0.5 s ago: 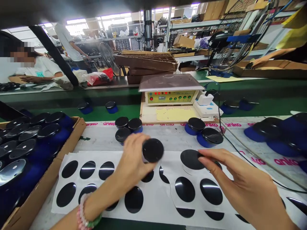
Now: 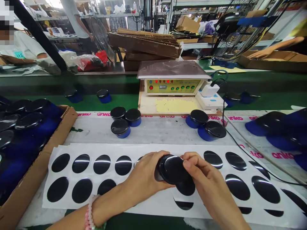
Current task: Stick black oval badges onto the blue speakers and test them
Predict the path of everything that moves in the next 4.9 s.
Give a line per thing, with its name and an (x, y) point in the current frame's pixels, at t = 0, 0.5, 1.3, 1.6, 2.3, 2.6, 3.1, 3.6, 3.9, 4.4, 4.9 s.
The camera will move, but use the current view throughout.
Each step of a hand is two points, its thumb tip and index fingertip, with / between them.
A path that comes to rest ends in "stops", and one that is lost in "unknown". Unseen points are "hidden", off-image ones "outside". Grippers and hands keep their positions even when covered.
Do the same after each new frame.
blue speaker with black top: (166, 169) (165, 169) (167, 168) (170, 171) (125, 95) stops
blue speaker with black top: (133, 117) (133, 117) (133, 117) (133, 117) (135, 118) (160, 139) (169, 156) (177, 169) (172, 172) (174, 173) (175, 172)
black oval badge: (186, 187) (186, 187) (186, 187) (186, 187) (186, 187) (185, 184) (188, 188) (216, 188) (186, 172) (178, 171) (178, 171)
left hand: (174, 186)/(170, 155) (174, 185)/(170, 156) (175, 184)/(170, 156) (170, 184)/(178, 160) (139, 111)/(137, 100) (161, 145)/(165, 128) (171, 170)/(173, 144) (179, 181)/(177, 148) (180, 186)/(178, 157) stops
right hand: (186, 160)/(188, 170) (180, 162)/(184, 171) (180, 160)/(185, 171) (190, 160)/(208, 176) (195, 192)/(180, 177) (195, 189)/(181, 177) (195, 185)/(191, 186) (227, 186)/(234, 188) (194, 160)/(198, 173) (187, 164)/(191, 173) (186, 163)/(191, 173)

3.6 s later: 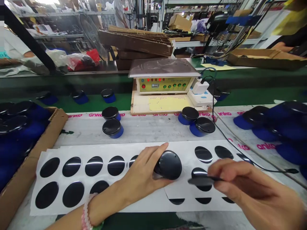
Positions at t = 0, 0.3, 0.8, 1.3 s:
black oval badge: (202, 181) (176, 167) (169, 168) (169, 167)
left hand: (170, 177)/(168, 145) (171, 182)/(169, 153) stops
right hand: (211, 178)/(219, 179) (183, 156)/(188, 168) (177, 160)/(181, 168) (176, 159)/(181, 169)

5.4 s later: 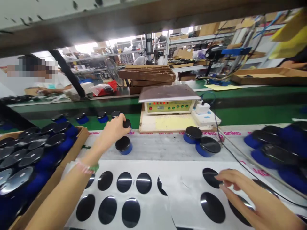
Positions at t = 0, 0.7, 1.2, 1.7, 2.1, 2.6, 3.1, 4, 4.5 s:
blue speaker with black top: (126, 125) (190, 186) (189, 185) (188, 186) (187, 186) (187, 184) (187, 184) (136, 138) (116, 120)
blue speaker with black top: (124, 146) (124, 146) (124, 146) (124, 146) (124, 146) (124, 146) (124, 146) (124, 146) (186, 191)
black oval badge: (211, 177) (216, 183) (261, 197) (193, 188) (191, 188) (191, 188) (191, 188) hidden hidden
left hand: (132, 130)/(127, 123) (189, 204)/(195, 187) (192, 210)/(188, 170) (193, 213)/(191, 175) (194, 212)/(192, 176) (195, 210)/(191, 175) (194, 208)/(190, 174) unknown

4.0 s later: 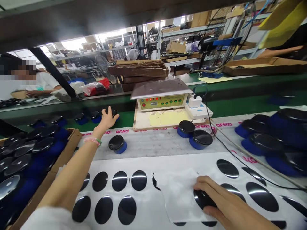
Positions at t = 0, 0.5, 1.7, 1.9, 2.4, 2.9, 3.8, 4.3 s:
blue speaker with black top: (119, 135) (97, 117) stops
blue speaker with black top: (118, 144) (178, 183) (181, 185) (183, 185) (180, 183) (181, 182) (182, 181) (186, 183)
black oval badge: (203, 200) (203, 197) (210, 206) (238, 202) (186, 182) (183, 181) (185, 181) (188, 183)
right hand: (207, 204)/(192, 189) (210, 203)/(195, 193) (214, 201)/(213, 202) (252, 197)/(260, 207) (197, 176)/(201, 187) (193, 175)/(199, 188) (195, 174)/(201, 187) (203, 153)/(204, 143)

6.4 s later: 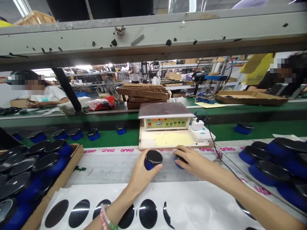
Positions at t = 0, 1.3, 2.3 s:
blue speaker with black top: (153, 160) (158, 167) (158, 166)
blue speaker with black top: (181, 158) (195, 149) (195, 149)
left hand: (159, 164)/(152, 149) (163, 174)/(156, 156) (163, 175)/(155, 156)
right hand: (178, 158)/(173, 155) (154, 137)/(154, 134) (155, 147)/(158, 149)

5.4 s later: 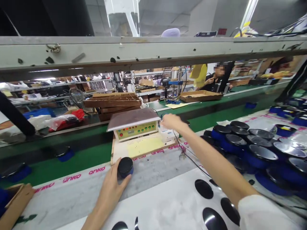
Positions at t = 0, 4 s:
black charging cable: (194, 164) (194, 173)
left hand: (127, 172)/(120, 158) (163, 159)/(162, 150)
right hand: (161, 126)/(163, 122) (245, 214)/(228, 206)

